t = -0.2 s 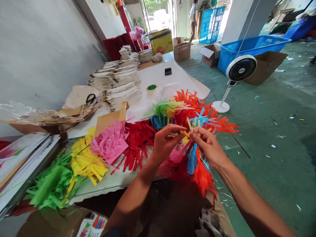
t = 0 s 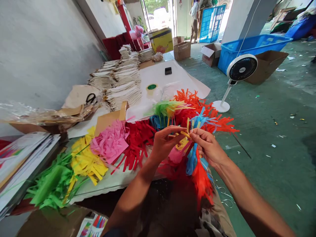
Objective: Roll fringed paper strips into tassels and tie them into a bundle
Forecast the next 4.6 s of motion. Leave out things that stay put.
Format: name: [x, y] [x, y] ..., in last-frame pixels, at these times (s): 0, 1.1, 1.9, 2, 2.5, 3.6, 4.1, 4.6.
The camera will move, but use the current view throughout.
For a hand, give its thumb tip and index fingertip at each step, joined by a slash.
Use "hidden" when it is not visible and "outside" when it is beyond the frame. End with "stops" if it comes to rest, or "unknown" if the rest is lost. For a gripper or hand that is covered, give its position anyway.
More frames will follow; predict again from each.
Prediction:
left hand: [186, 136]/[185, 130] [186, 135]/[187, 130] [187, 136]/[188, 130] [186, 136]/[187, 130] [181, 129]/[180, 129] [184, 134]/[184, 134] [190, 133]/[187, 132] [188, 131]/[188, 132]

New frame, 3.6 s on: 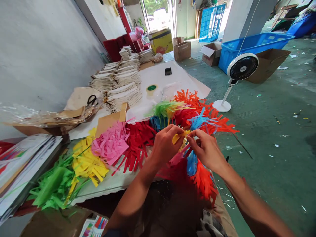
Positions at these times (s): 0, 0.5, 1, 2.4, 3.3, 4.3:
yellow paper tassel: [179, 138] [178, 140] [185, 146] [173, 149] [170, 157] [170, 156]
green paper tassel: [163, 110] [163, 110] [163, 110] [158, 103] [177, 143] [176, 142]
left hand: [184, 135]/[184, 135] [190, 134]/[187, 133] [188, 132]/[188, 133] [145, 111]/[145, 110] [185, 136]/[181, 133] [180, 128]/[175, 130]
right hand: [186, 137]/[187, 141] [187, 139]/[188, 141] [188, 139]/[187, 137] [196, 127]/[196, 133] [185, 139]/[185, 141] [186, 138]/[186, 140]

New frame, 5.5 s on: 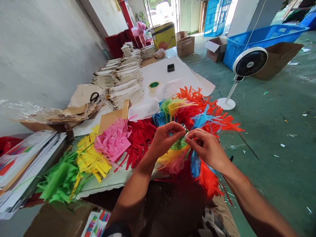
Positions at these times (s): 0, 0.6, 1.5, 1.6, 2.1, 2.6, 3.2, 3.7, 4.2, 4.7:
multicolored tassel bundle on string: [192, 166] [192, 166] [196, 163] [194, 160] [192, 160] [194, 158] [192, 161] [191, 161] [188, 161] [187, 161]
yellow paper tassel: [173, 157] [176, 156] [194, 143] [193, 143] [172, 148] [171, 149] [177, 140] [178, 137] [180, 142] [179, 141]
green paper tassel: [180, 142] [182, 144] [193, 140] [191, 140] [181, 140] [173, 140] hidden hidden hidden hidden
orange paper tassel: hidden hidden hidden hidden [225, 122] [225, 122] [225, 122] [224, 121] [207, 107] [188, 82]
left hand: [188, 133]/[184, 133] [191, 135]/[188, 135] [203, 152]/[192, 152] [196, 152]/[191, 152] [192, 152]/[190, 151] [203, 152]/[200, 147] [205, 135]/[209, 141] [213, 132]/[215, 138] [186, 89]/[182, 91] [158, 76]/[156, 77]
right hand: [185, 139]/[186, 143] [187, 138]/[189, 142] [199, 131]/[198, 133] [200, 131]/[198, 133] [206, 130]/[204, 133] [219, 130]/[217, 134] [205, 142]/[203, 145] [203, 143]/[201, 144] stops

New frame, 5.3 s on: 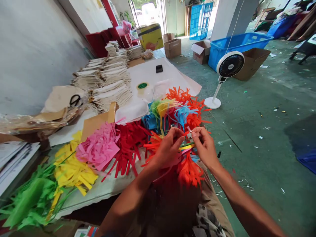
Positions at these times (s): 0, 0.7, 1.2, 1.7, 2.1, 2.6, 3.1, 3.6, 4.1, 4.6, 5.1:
left hand: [186, 136]/[183, 136] [182, 133]/[179, 137] [182, 132]/[178, 134] [183, 138]/[183, 137] [183, 133]/[179, 137] [180, 129]/[177, 133] stops
right hand: [193, 134]/[191, 136] [183, 135]/[183, 136] [182, 135]/[182, 138] [184, 135]/[186, 139] [184, 134]/[186, 138] [188, 136]/[188, 135] [187, 134]/[189, 134] [186, 136]/[187, 137] [186, 136]/[188, 137] [186, 134]/[185, 135] [185, 135]/[186, 138]

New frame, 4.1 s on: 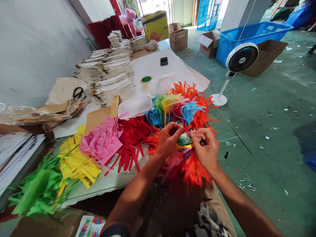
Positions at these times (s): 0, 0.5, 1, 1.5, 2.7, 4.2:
orange paper tassel: [157, 141] [157, 141] [157, 141] [158, 141] [154, 144] [160, 149]
light blue paper tassel: [190, 111] [190, 111] [190, 111] [190, 111] [190, 111] [137, 89]
left hand: [186, 128]/[182, 132] [186, 126]/[182, 131] [186, 128]/[182, 131] [188, 129]/[184, 133] [188, 134]/[188, 132] [126, 81]/[122, 72]

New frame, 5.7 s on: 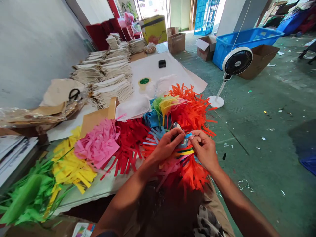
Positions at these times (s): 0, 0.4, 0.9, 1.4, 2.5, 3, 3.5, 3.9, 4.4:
orange paper tassel: [152, 151] [154, 154] [153, 154] [152, 155] [158, 164] [158, 164] [156, 163] [156, 163] [162, 166]
light blue paper tassel: [164, 137] [162, 138] [165, 139] [163, 141] [165, 143] [166, 144] [163, 143] stops
red paper tassel: hidden hidden [180, 114] [180, 114] [180, 114] [181, 115] [180, 110] [157, 103] [158, 138]
left hand: [186, 134]/[184, 138] [183, 129]/[180, 134] [188, 133]/[186, 129] [187, 132]/[187, 134] [176, 127]/[174, 120] [170, 122]/[170, 122] [164, 107]/[162, 110] [139, 89]/[142, 96] [187, 138]/[185, 134]
right hand: [190, 135]/[188, 136] [186, 139]/[186, 145] [188, 138]/[189, 146] [191, 138]/[187, 138] [191, 134]/[190, 138] stops

